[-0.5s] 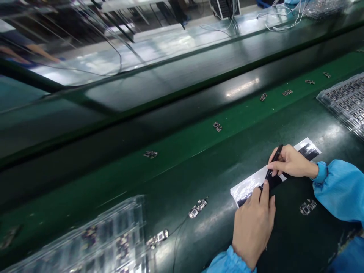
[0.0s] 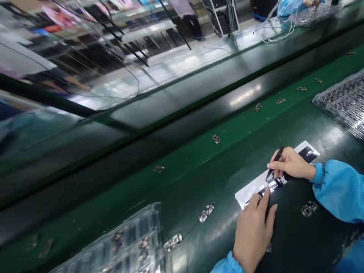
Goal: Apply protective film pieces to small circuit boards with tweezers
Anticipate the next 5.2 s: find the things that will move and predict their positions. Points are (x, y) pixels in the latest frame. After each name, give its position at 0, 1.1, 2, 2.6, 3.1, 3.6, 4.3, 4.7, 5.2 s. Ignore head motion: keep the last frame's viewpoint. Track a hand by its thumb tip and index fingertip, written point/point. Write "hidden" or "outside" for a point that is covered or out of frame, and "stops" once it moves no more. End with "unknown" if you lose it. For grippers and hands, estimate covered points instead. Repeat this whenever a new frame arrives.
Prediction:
black tweezers: (275, 162) (280, 154) (276, 158) (277, 160) (282, 150) (281, 151) (276, 165) (276, 165) (278, 162)
small circuit board: (216, 139) (251, 168) (269, 176) (269, 177) (235, 165) (178, 155) stops
left hand: (272, 206)/(270, 191) (248, 168)/(245, 166) (269, 179)/(266, 173) (267, 176)/(267, 175) (232, 165)/(231, 165) (209, 164)/(205, 162) (273, 202)/(272, 186) (274, 200)/(273, 185) (264, 224)/(269, 202)
right hand: (266, 168)/(272, 168) (269, 159)/(272, 162) (265, 163)/(270, 163) (265, 165)/(269, 164) (272, 152)/(273, 153) (269, 154)/(273, 155) (267, 176)/(273, 171) (267, 175)/(273, 171) (267, 171)/(273, 168)

